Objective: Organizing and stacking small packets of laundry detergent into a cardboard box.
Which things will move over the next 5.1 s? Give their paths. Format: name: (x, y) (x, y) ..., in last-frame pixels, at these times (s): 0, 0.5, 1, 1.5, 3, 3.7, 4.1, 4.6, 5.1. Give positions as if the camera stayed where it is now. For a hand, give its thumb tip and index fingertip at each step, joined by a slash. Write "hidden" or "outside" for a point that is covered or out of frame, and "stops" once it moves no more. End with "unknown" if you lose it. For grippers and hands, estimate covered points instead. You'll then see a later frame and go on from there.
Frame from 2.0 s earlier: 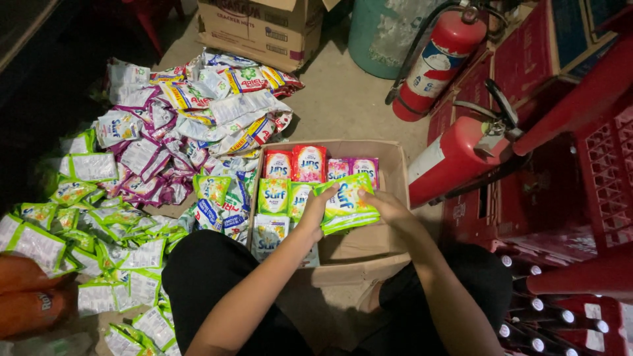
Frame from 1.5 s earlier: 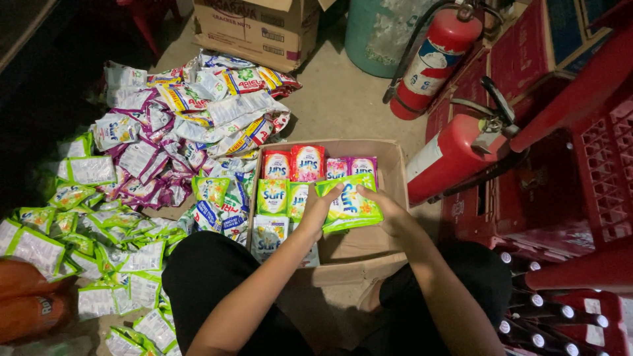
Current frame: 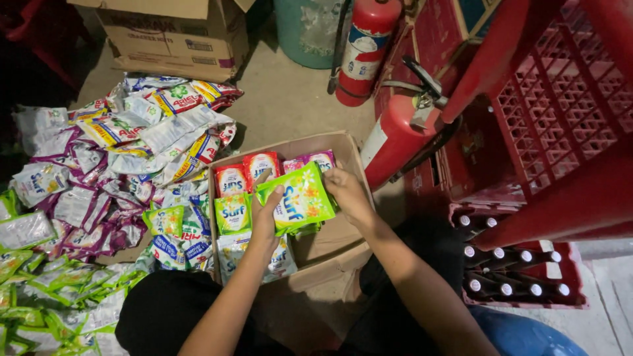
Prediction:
stack of green Surf detergent sachets: (296, 200) (286, 193) (290, 192) (298, 226) (297, 216) (297, 212) stops
left hand: (281, 188)/(272, 171) (264, 183)/(271, 160) (268, 184)/(267, 158) (285, 210)/(287, 187) (282, 199)/(288, 195) (279, 201)/(267, 189) (273, 201)/(263, 184) (278, 197)/(261, 184) (274, 194)/(274, 190)
right hand: (322, 181)/(319, 179) (318, 188)/(318, 173) (322, 187)/(325, 155) (327, 212)/(320, 204) (323, 204)/(315, 187) (313, 205)/(307, 202) (319, 191)/(311, 190) (315, 199)/(311, 193) (314, 204)/(315, 190)

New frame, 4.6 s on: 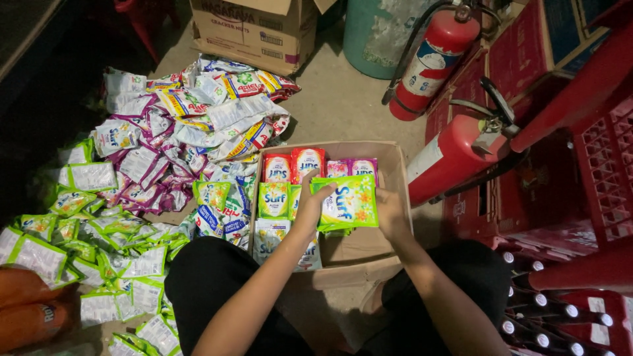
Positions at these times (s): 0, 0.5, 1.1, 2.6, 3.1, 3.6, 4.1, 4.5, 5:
stack of green Surf detergent sachets: (345, 202) (346, 204) (342, 195) (366, 187) (357, 208) (364, 226) stops
left hand: (333, 185)/(319, 170) (330, 182)/(328, 180) (325, 176)/(332, 176) (352, 176)/(356, 174) (362, 193)/(335, 188) (365, 207)/(357, 206) (366, 225)/(370, 219) (364, 219)/(360, 192) (350, 218)/(361, 200)
right hand: (363, 198)/(361, 192) (363, 202)/(367, 189) (374, 194)/(371, 195) (376, 189)/(372, 179) (374, 181)/(355, 188) (378, 205)/(373, 214) (385, 206)/(384, 207) (382, 196)/(404, 185) (359, 204)/(378, 188)

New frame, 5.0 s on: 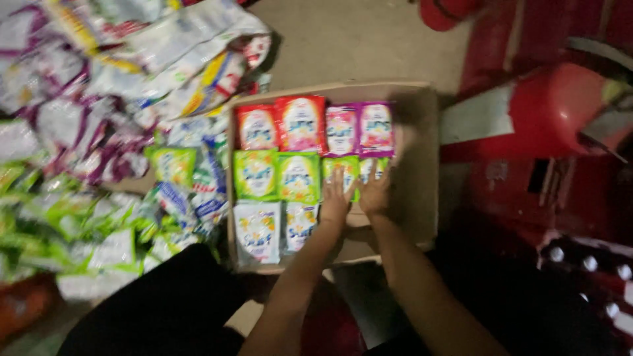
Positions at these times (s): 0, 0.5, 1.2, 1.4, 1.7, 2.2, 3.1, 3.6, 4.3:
strip of green Surf detergent sachets: hidden hidden (186, 310) (176, 321) (170, 327) (142, 343) outside (369, 311) outside
left hand: (346, 198)/(358, 176) (310, 267)/(281, 231) (175, 345)/(184, 338) (192, 338)/(183, 342) (191, 342)/(180, 346) outside outside (341, 305)/(340, 286) outside
right hand: (356, 179)/(377, 158) (367, 155)/(382, 147) outside (182, 331)/(180, 307) (158, 325)/(166, 297) outside/(92, 346) outside (404, 331)/(400, 296) outside

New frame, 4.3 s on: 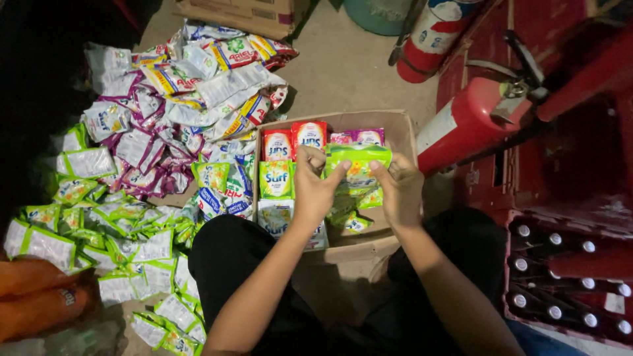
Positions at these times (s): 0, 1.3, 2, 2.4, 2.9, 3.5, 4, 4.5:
strip of green Surf detergent sachets: (353, 178) (354, 201) (343, 211) (348, 203) (359, 202) (372, 194) (339, 195) (354, 195)
left hand: (344, 162)/(321, 160) (345, 172)/(339, 168) (341, 186)/(340, 186) (338, 181)/(340, 181) (358, 187)/(356, 179) (282, 159)/(289, 167) (327, 159)/(339, 166) (353, 179)/(341, 159)
right hand: (372, 164)/(371, 159) (374, 171)/(372, 167) (363, 180)/(358, 177) (405, 155)/(403, 156) (377, 180)/(374, 178) (424, 156)/(422, 157) (359, 220)/(347, 217) (375, 170)/(378, 161)

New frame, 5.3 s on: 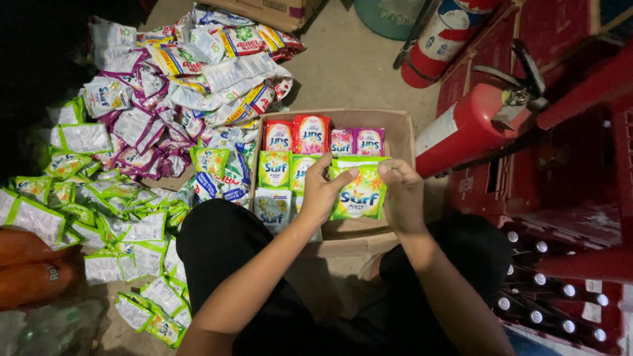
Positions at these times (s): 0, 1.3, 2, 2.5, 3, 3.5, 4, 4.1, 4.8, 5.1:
strip of green Surf detergent sachets: (358, 189) (354, 185) (353, 183) (347, 181) (359, 183) stops
left hand: (355, 173)/(348, 169) (352, 177)/(348, 154) (350, 169)/(344, 157) (348, 165)/(343, 155) (355, 168)/(350, 154) (351, 165)/(349, 153) (349, 165)/(347, 148) (350, 166)/(349, 149) (355, 171)/(352, 155) (351, 170)/(351, 160)
right hand: (383, 170)/(379, 166) (368, 175)/(367, 164) (364, 174)/(365, 158) (365, 171)/(371, 165) (379, 163)/(378, 161) (371, 165)/(366, 155) (366, 168)/(367, 169) (369, 167)/(370, 167) (371, 167)/(368, 155) (371, 168)/(368, 161)

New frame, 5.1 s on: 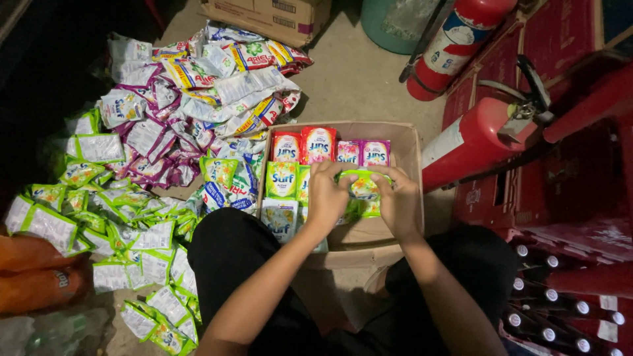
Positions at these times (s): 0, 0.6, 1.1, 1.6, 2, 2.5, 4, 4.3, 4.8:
strip of green Surf detergent sachets: (362, 186) (363, 187) (364, 190) (372, 190) (419, 194) (383, 187) (366, 181) (372, 183) (375, 180)
left hand: (354, 177)/(354, 167) (351, 174)/(353, 169) (353, 177)/(355, 172) (359, 170)/(363, 165) (352, 184)/(368, 205) (343, 152)/(340, 140) (360, 171)/(345, 154) (364, 172)/(357, 146) (356, 177)/(372, 162)
right hand: (374, 176)/(371, 170) (371, 177)/(373, 168) (374, 179)/(377, 176) (383, 175)/(378, 175) (463, 181)/(451, 180) (457, 214)/(435, 201) (379, 177)/(382, 162) (386, 174)/(389, 158) (390, 174)/(387, 164)

